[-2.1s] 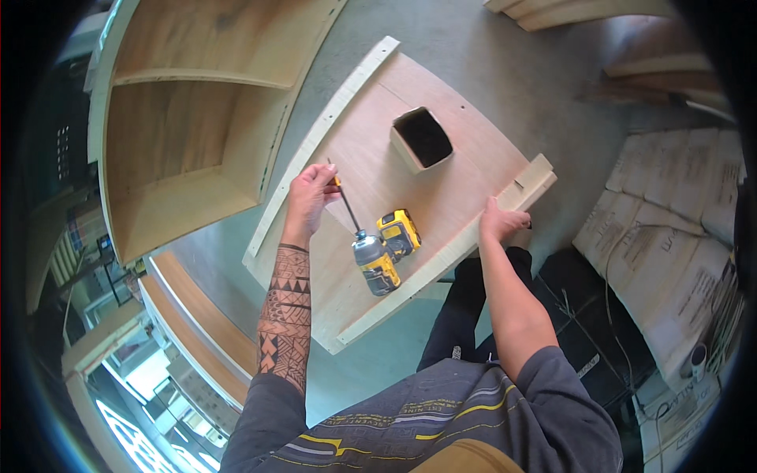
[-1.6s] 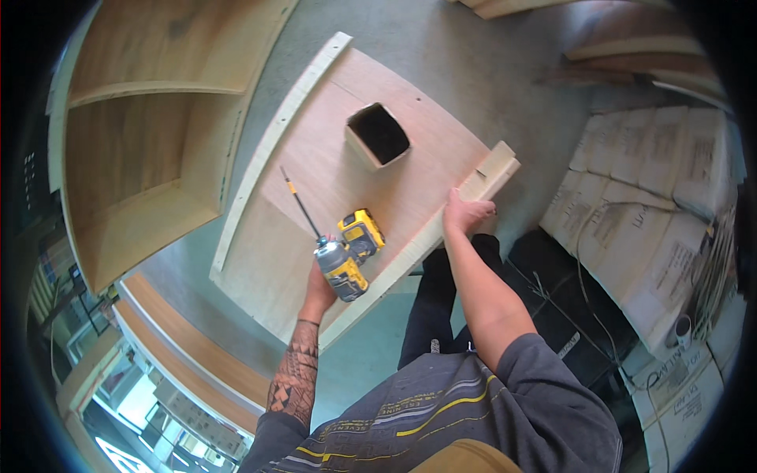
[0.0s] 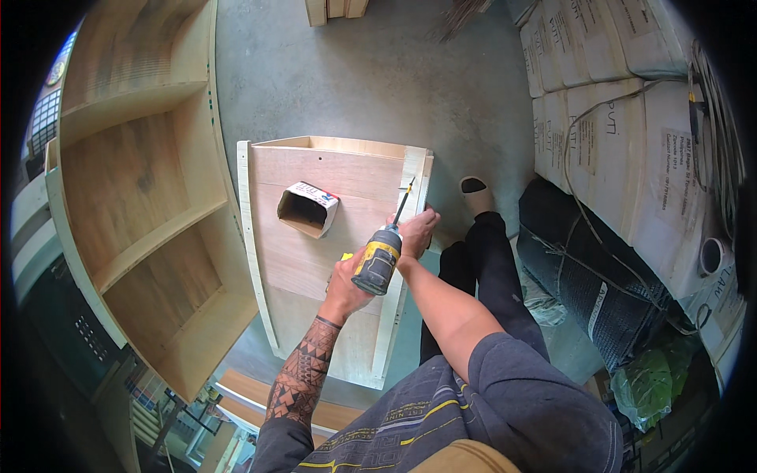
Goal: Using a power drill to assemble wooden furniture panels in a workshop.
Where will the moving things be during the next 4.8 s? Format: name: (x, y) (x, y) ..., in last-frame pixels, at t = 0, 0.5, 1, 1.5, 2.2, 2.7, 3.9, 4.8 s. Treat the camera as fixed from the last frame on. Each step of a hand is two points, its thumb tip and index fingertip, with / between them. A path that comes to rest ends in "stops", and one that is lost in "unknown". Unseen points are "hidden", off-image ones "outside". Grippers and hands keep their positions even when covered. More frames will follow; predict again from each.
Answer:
yellow and black cordless drill: (376, 263) (386, 245) (393, 226) (392, 219) (358, 339) (405, 393) (424, 390) (390, 388)
short wooden spacer strip: (422, 193) (425, 191) (422, 189) (421, 191) (439, 217) (337, 242) stops
left hand: (384, 275)/(377, 249) (386, 266)/(382, 246) (389, 253)/(384, 244) (398, 244)/(388, 234) (390, 331)/(383, 330) (426, 384)/(424, 378) (442, 375)/(448, 378) (408, 378)/(409, 376)
right hand: (396, 217)/(426, 209) (397, 217)/(427, 209) (406, 219)/(425, 210) (415, 223)/(423, 212) (432, 226)/(443, 221) (393, 208)/(389, 194) (408, 313)/(408, 319) (399, 322)/(398, 328)

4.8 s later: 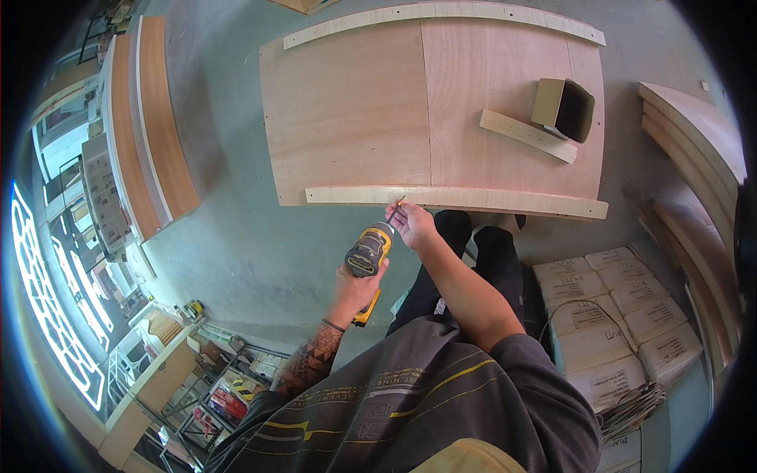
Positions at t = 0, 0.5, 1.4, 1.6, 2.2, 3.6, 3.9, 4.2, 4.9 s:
yellow and black cordless drill: (369, 252) (381, 249) (375, 241) (373, 246) (417, 270) (461, 265) (456, 259) (475, 250) (493, 238)
left hand: (387, 262)/(375, 255) (395, 258)/(385, 253) (391, 250)/(386, 250) (391, 254)/(383, 254) (417, 282)/(412, 264) (472, 283)/(467, 274) (472, 278)/(462, 266) (486, 269)/(477, 256) (498, 258)/(494, 242)
right hand: (404, 201)/(397, 201) (487, 192)/(485, 204) (517, 179)/(515, 186) (578, 134)/(582, 132) (572, 116)/(570, 114) (524, 216)/(517, 215) (519, 215)/(511, 213) (506, 204)/(496, 200) (549, 207)/(543, 214)

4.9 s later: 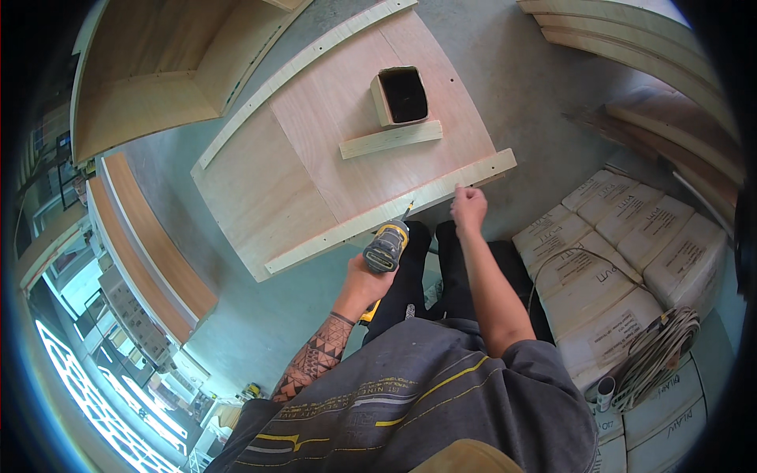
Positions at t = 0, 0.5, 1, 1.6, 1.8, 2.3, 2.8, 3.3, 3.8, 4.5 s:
yellow and black cordless drill: (386, 248) (389, 241) (396, 253) (393, 241) (392, 243) (414, 242) (414, 220) (429, 212) (426, 203) outside
small open cardboard screw box: (399, 97) (399, 97) (399, 97) (399, 97) (399, 97) (415, 105) (544, 205) (607, 220) (634, 158) hidden
short wooden spacer strip: (390, 140) (390, 140) (390, 140) (393, 161) (383, 143) (475, 77) (623, 211) (665, 219) (688, 158) hidden
left hand: (397, 263)/(391, 251) (401, 257)/(395, 249) (402, 266)/(395, 253) (404, 255)/(400, 244) (402, 254)/(396, 246) (417, 250)/(406, 240) (408, 227)/(399, 216) (419, 228)/(405, 219) (416, 209)/(390, 207) outside/(405, 19)
right hand: (456, 185)/(455, 194) (462, 176)/(471, 180) (451, 165)/(468, 154) (437, 176)/(437, 153) (414, 171)/(425, 149) (444, 119)/(460, 114) (556, 231)/(571, 223) (608, 245)/(621, 239) (637, 194)/(647, 187) outside

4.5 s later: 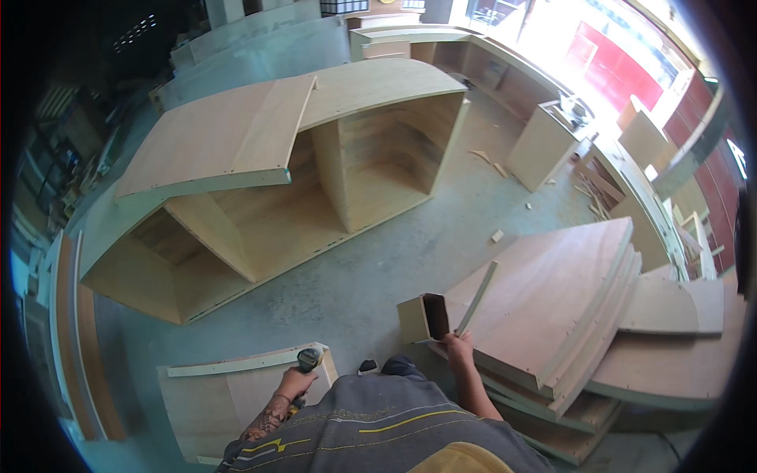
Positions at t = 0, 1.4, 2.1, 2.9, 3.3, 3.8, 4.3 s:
yellow and black cordless drill: (307, 361) (353, 50) (364, 49) (354, 72) stops
small open cardboard screw box: (423, 318) (407, 76) (389, 72) stops
short wooden spacer strip: (477, 299) (439, 67) (416, 72) hidden hidden hidden hidden
large plywood panel with edge battens: (222, 136) (222, 136) (222, 136) (219, 153) (209, 172) (215, 179) (222, 208)
left hand: (319, 374)/(311, 382) (359, 73)/(357, 75) (368, 67)/(355, 63) (240, 201)/(242, 208) (247, 202)/(226, 218) (221, 219)/(231, 225) (229, 283)/(232, 287)
right hand: (446, 337)/(453, 332) (425, 92)/(428, 90) (419, 85)/(429, 87) (343, 54)/(344, 49) (298, 90)/(304, 88) (288, 89)/(299, 95) (289, 113)/(294, 123)

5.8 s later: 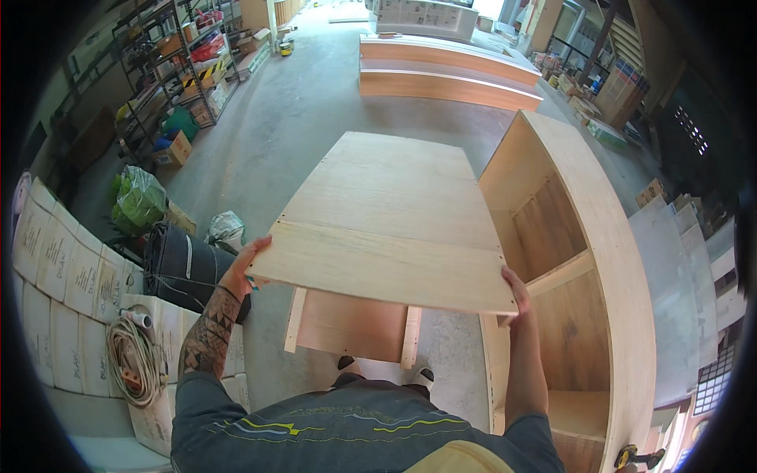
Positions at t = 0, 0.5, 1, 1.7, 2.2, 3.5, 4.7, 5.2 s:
large plywood panel with edge battens: (393, 219) (386, 192) (382, 181) (380, 188) (373, 222) (365, 266) (358, 260) (380, 271)
left hand: (268, 235)/(282, 243) (263, 181)/(273, 201) (250, 152)/(260, 182) (254, 169)/(267, 193) (255, 233)/(268, 246) (281, 313)/(281, 321) (279, 312)/(280, 327) (262, 338)/(276, 343)
right hand: (504, 267)/(488, 267) (477, 219)/(463, 229) (484, 194)/(470, 206) (483, 209)/(470, 223) (470, 267)/(455, 274) (421, 327)/(425, 333) (425, 337)/(431, 336) (439, 334)/(445, 339)

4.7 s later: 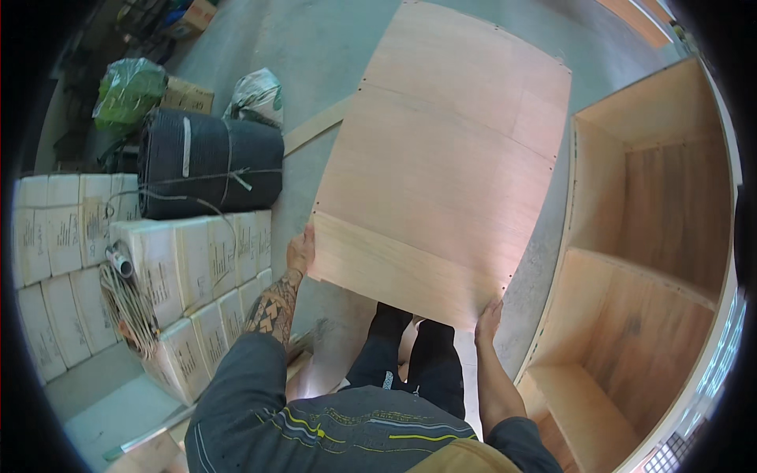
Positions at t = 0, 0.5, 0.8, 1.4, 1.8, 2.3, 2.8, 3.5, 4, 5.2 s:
large plywood panel with edge battens: (440, 166) (464, 172) (466, 172) (428, 187) (429, 182) (436, 174) (447, 153) (456, 148) (455, 145) (460, 185)
left hand: (312, 225)/(313, 238) (286, 255)/(306, 256) (328, 288)/(351, 282) (360, 260)/(378, 260) (363, 260)/(378, 259) (318, 225)/(301, 222) (340, 193)/(340, 201) (343, 205)/(340, 206) (345, 211)/(342, 209) (344, 191)/(340, 196)
right hand: (497, 299)/(502, 294) (513, 295)/(514, 295) (507, 267)/(535, 260) (311, 243)/(324, 229) (318, 244)/(337, 231) (341, 181)/(341, 156) (366, 171)/(385, 138) (382, 94)/(405, 68) (382, 98)/(404, 71) (423, 428)/(419, 429)

